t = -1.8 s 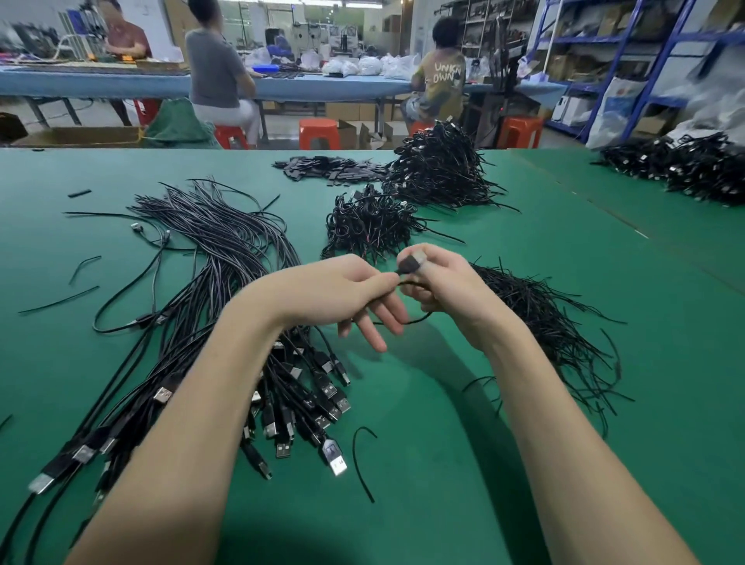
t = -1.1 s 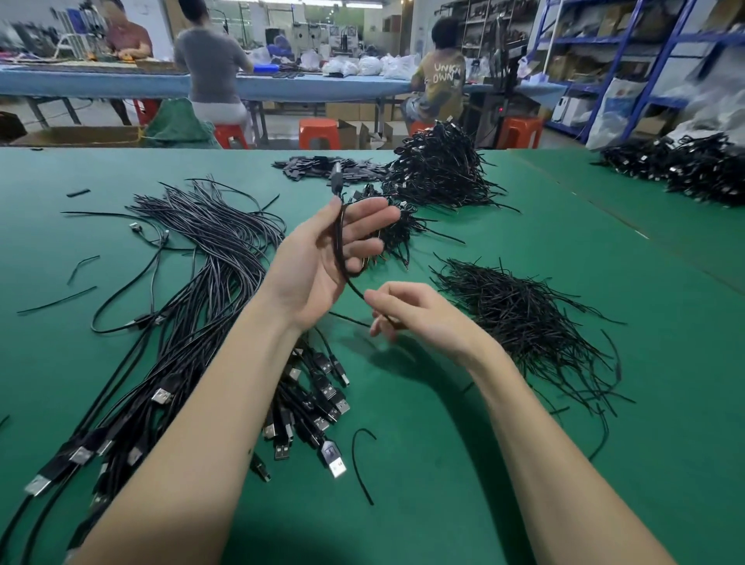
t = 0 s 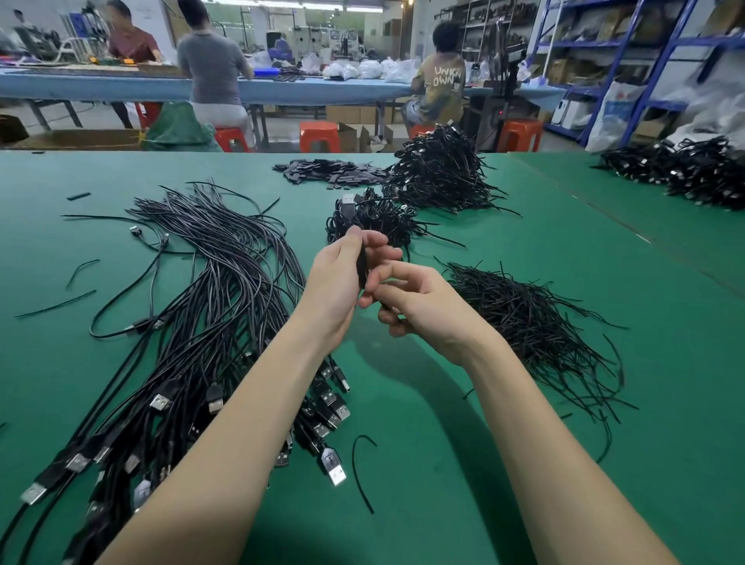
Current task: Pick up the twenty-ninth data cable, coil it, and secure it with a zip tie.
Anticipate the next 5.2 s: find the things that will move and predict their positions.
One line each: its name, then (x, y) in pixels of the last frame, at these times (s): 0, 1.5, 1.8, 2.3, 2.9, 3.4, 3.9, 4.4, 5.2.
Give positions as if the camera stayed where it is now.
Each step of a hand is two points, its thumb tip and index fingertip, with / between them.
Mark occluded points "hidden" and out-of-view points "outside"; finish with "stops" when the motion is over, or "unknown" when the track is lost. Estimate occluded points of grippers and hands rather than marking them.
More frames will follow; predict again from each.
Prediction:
black USB data cable: (361, 262) (387, 259) (405, 277) (388, 284) (389, 283) (385, 285) (377, 279) (428, 334) (374, 291)
thin black twist tie: hidden hidden hidden (473, 302) (440, 258) (385, 279) (384, 279) (429, 319) (389, 281)
left hand: (354, 226)/(383, 246) (378, 271)/(383, 274) (400, 278)/(400, 276) (371, 290)/(374, 284) (372, 289)/(377, 284) (380, 287)/(382, 284) (366, 266)/(365, 272) (427, 323)/(411, 329) (388, 286)/(392, 279)
right hand: (374, 293)/(372, 294) (382, 259)/(376, 257) (403, 258)/(403, 271) (475, 310)/(460, 294) (443, 251)/(441, 251) (394, 282)/(395, 282) (394, 281)/(393, 280) (431, 327)/(428, 324) (394, 280)/(394, 283)

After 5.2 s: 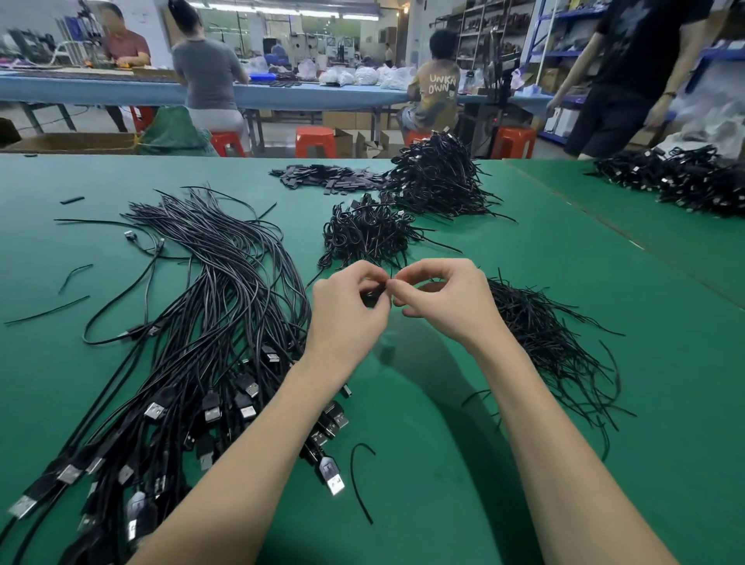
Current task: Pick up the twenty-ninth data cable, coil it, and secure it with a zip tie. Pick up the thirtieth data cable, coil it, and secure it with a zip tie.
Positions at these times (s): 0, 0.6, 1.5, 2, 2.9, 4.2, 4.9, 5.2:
black USB data cable: (372, 296) (385, 294) (368, 275) (375, 272) (364, 282) (364, 299) (339, 249) (355, 243)
thin black twist tie: (388, 287) (401, 278) (382, 265) (387, 266) (377, 277) (375, 295) hidden hidden
left hand: (387, 291)/(391, 284) (400, 296)/(397, 282) (377, 263)/(375, 260) (384, 261)/(376, 251) (372, 272)/(369, 267) (374, 288)/(369, 286) (342, 254)/(332, 248) (367, 260)/(345, 243)
right hand: (393, 286)/(393, 289) (399, 282)/(403, 286) (384, 271)/(388, 261) (386, 272)/(390, 273) (386, 287)/(391, 277) (382, 296)/(387, 304) (381, 297)/(384, 317) (379, 299)/(382, 317)

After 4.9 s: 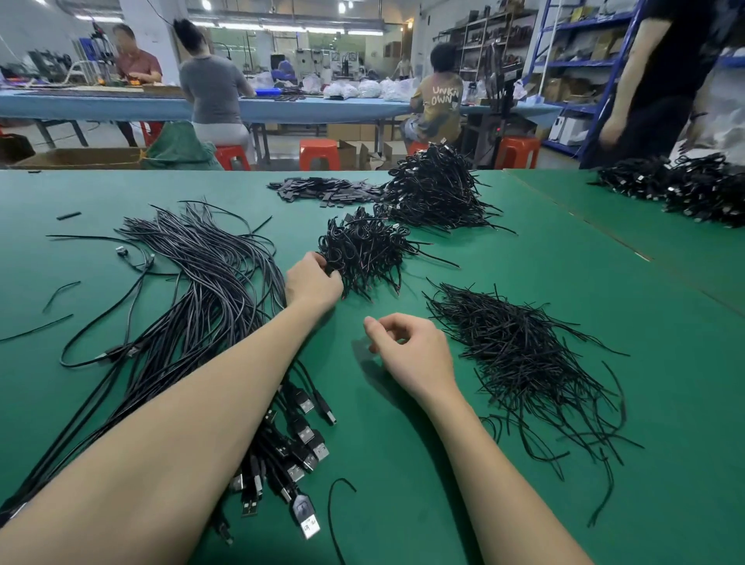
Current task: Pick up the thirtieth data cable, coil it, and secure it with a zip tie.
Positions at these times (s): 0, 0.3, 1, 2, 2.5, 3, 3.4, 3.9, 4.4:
black USB data cable: (329, 266) (347, 259) (336, 265) hidden hidden hidden hidden hidden hidden
black USB data cable: hidden hidden (312, 375) (347, 290) (357, 330) (364, 306) (337, 312) (344, 287) (328, 293)
left hand: (332, 270)/(323, 264) (358, 276)/(337, 258) (344, 306)/(346, 332) (305, 233)/(301, 246) (384, 271)/(407, 327) (352, 258)/(393, 267) (347, 251)/(402, 267) (336, 245)/(373, 259) (345, 248)/(392, 271)
right hand: (368, 317)/(372, 337) (366, 319)/(371, 338) (315, 400)/(326, 395) (385, 285)/(369, 342) (420, 281)/(431, 274) (374, 326)/(374, 331) (392, 334)/(409, 340) (354, 303)/(358, 304) (359, 326)/(375, 333)

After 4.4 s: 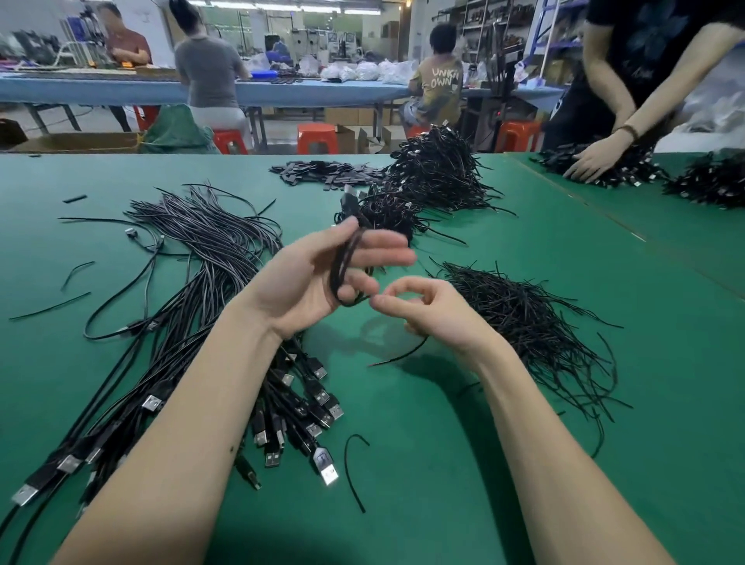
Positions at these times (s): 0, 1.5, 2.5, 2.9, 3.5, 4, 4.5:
black USB data cable: (341, 266) (384, 284) (387, 271) (399, 283) (388, 281) (383, 287) (374, 281)
thin black twist tie: hidden hidden hidden hidden (446, 270) (384, 279) (388, 275)
left hand: (357, 222)/(403, 242) (380, 240)/(389, 271) (378, 278)/(396, 270) (390, 274)/(389, 282) (373, 278)/(375, 284) (381, 281)/(390, 279) (371, 269)/(372, 274)
right hand: (370, 297)/(384, 305) (388, 260)/(389, 264) (379, 263)/(381, 253) (416, 258)/(415, 279) (449, 272)/(447, 270) (388, 273)/(389, 266) (399, 279)/(400, 274)

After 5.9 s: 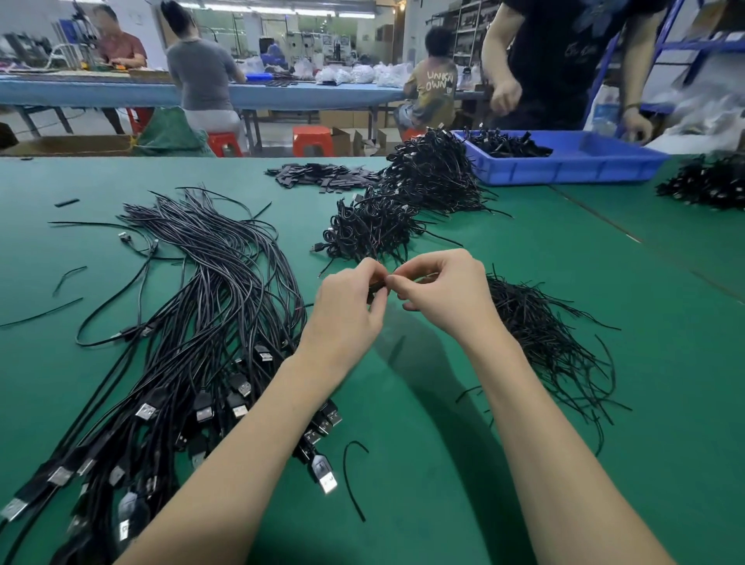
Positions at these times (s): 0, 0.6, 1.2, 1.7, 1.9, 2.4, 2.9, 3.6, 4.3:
black USB data cable: (375, 289) (378, 287) (378, 275) (362, 277) (360, 273) (352, 275) (352, 276) (350, 286) (339, 236)
thin black twist tie: (385, 281) (384, 279) (389, 276) (373, 273) (373, 273) (365, 273) (367, 271) (366, 286) hidden
left hand: (383, 288)/(385, 280) (380, 282)/(380, 277) (383, 275)/(372, 259) (367, 266)/(362, 259) (367, 263)/(360, 256) (361, 268)/(356, 261) (360, 266)/(351, 260) (360, 278)/(350, 272) (348, 228)/(343, 235)
right hand: (387, 279)/(391, 285) (392, 270)/(392, 275) (385, 282)/(385, 282) (376, 284)/(380, 263) (380, 277)/(376, 282) (370, 281)/(374, 275) (371, 289)/(373, 271) (376, 291)/(374, 284) (385, 290)/(388, 292)

